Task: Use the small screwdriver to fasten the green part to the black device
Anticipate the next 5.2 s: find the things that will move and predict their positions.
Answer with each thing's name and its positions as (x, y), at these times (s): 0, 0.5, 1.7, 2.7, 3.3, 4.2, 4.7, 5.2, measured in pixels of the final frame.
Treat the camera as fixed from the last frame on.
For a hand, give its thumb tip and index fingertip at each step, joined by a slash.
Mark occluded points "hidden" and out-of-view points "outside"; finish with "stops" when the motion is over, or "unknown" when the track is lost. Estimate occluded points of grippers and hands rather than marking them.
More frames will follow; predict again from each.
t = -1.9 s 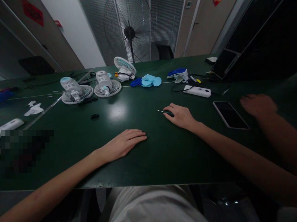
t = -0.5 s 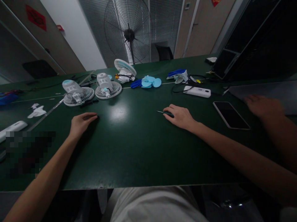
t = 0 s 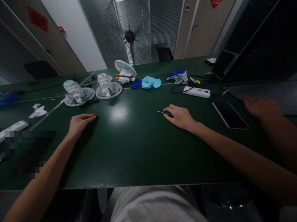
small black-handled screwdriver: (167, 113) (167, 113) (167, 113) (166, 129) (167, 126) (168, 120) stops
black device body: (94, 117) (93, 115) (92, 116) (146, 131) (142, 126) (141, 128) (120, 128) (112, 123)
small black end cap: hidden hidden hidden (153, 131) (152, 126) (151, 128) (130, 129) (129, 128)
left hand: (96, 117)/(94, 115) (94, 117)/(96, 113) (94, 117)/(94, 115) (153, 134)/(156, 122) (148, 129)/(149, 126) (146, 129)/(148, 126) (125, 129)/(130, 126) (121, 125)/(120, 125)
right hand: (165, 116)/(164, 111) (165, 116)/(163, 112) (165, 116)/(163, 111) (163, 132)/(160, 128) (166, 130)/(161, 126) (164, 123)/(161, 119) stops

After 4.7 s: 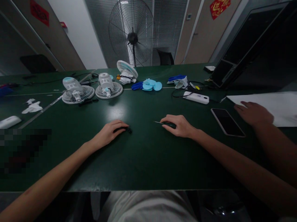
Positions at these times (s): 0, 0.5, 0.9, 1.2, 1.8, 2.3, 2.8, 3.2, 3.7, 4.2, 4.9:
black device body: (121, 129) (113, 124) (102, 120) (95, 117) (82, 112) (82, 115) (82, 116) (80, 115) stops
small black end cap: (129, 131) (128, 130) (133, 129) (117, 120) (87, 112) (86, 113) (86, 114) (85, 115) (86, 114) (85, 115) (84, 115)
left hand: (125, 130)/(130, 127) (121, 126)/(120, 126) (127, 137)/(130, 137) (113, 124)/(115, 124) (86, 114)/(85, 111) (83, 115)/(84, 112) (84, 115)/(85, 113) (82, 114)/(81, 112) (84, 115)/(82, 113) (84, 116)/(81, 114) (82, 115)/(81, 111)

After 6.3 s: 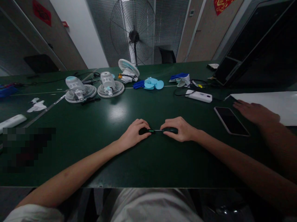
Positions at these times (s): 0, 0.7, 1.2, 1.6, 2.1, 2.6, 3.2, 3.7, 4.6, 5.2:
small black-handled screwdriver: (168, 130) (165, 125) (169, 123) (170, 124) (170, 124) (170, 123) (171, 121) (170, 120) (184, 109) (186, 110)
black device body: (143, 131) (144, 131) (137, 130) (134, 128) (139, 129) (137, 121) (100, 109) (97, 110) (93, 111) (91, 111)
small black end cap: (153, 131) (153, 132) (146, 135) (146, 133) (146, 133) (142, 120) hidden hidden (97, 106) (97, 106)
small green part: (150, 131) (144, 131) (139, 132) hidden hidden hidden hidden hidden hidden hidden
left hand: (150, 134)/(151, 131) (151, 134)/(151, 131) (143, 137)/(147, 127) (141, 132)/(141, 132) (138, 131)/(141, 131) (134, 128)/(141, 126) (101, 110)/(102, 109) (100, 110)/(99, 109) (97, 116)/(98, 115) (97, 114)/(96, 110)
right hand: (166, 134)/(161, 131) (161, 128)/(157, 125) (166, 126)/(162, 123) (168, 126)/(163, 123) (168, 126)/(163, 122) (168, 125)/(163, 121) (168, 123)/(164, 120) (167, 122)/(163, 119) (180, 110)/(178, 106) (182, 111)/(180, 107)

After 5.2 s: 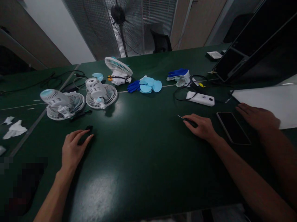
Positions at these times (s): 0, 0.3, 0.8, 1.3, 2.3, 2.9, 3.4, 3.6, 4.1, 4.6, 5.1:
small black-handled screwdriver: (189, 121) (189, 121) (189, 121) (188, 121) (179, 131) stops
black device body: (84, 135) (86, 134) (87, 133) (88, 135) (155, 149) (142, 146) (145, 147) (145, 148) (146, 147) (147, 150) (150, 149)
small black end cap: (89, 128) (89, 128) (91, 130) (92, 132) hidden (156, 149) stops
left hand: (92, 137)/(89, 131) (92, 136)/(92, 124) (89, 136)/(90, 130) (89, 136)/(90, 131) (157, 152)/(162, 148) (151, 145)/(153, 144) (154, 149)/(156, 144) (155, 151)/(157, 146) (156, 151)/(157, 146) (155, 152)/(158, 149) (154, 153)/(158, 149)
right hand: (185, 122)/(183, 117) (185, 123)/(182, 117) (184, 122)/(181, 118) (184, 122)/(181, 118) (176, 133)/(171, 129) stops

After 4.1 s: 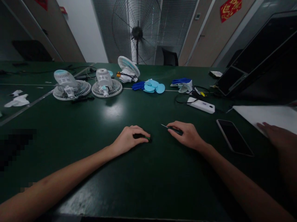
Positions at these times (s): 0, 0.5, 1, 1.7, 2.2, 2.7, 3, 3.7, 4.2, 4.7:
small black-handled screwdriver: (174, 129) (174, 129) (174, 128) (168, 138) (165, 135) (171, 130) stops
black device body: (139, 136) (139, 138) (143, 138) (138, 134) (138, 134) (141, 136) (142, 138) (70, 116) (75, 116) hidden
small black end cap: (150, 140) (150, 140) (150, 140) (148, 136) (148, 137) (149, 137) (149, 138) (80, 115) (83, 115) (83, 114)
small green part: hidden hidden hidden (146, 135) (144, 133) (148, 144) hidden hidden hidden hidden
left hand: (148, 141)/(151, 137) (148, 142)/(151, 140) (146, 142)/(151, 141) (145, 138)/(147, 136) (146, 139)/(148, 136) (146, 139)/(149, 136) (150, 145)/(150, 137) (78, 118)/(77, 114) (76, 120)/(79, 116) (78, 120)/(77, 119)
right hand: (170, 131)/(167, 126) (171, 131)/(167, 126) (171, 131)/(167, 126) (164, 142)/(159, 136) (161, 139)/(156, 132) (166, 133)/(162, 127) stops

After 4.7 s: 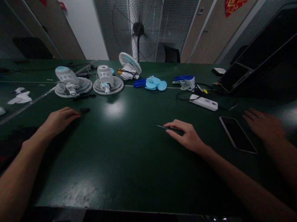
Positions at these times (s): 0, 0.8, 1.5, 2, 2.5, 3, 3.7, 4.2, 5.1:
black device body: hidden hidden (75, 111) (75, 111) (79, 111) (78, 111) (79, 110) (81, 110) (85, 110)
left hand: (80, 117)/(79, 116) (87, 111)/(87, 109) (78, 108)/(79, 106) (79, 109)/(79, 106) (83, 111)/(82, 106) stops

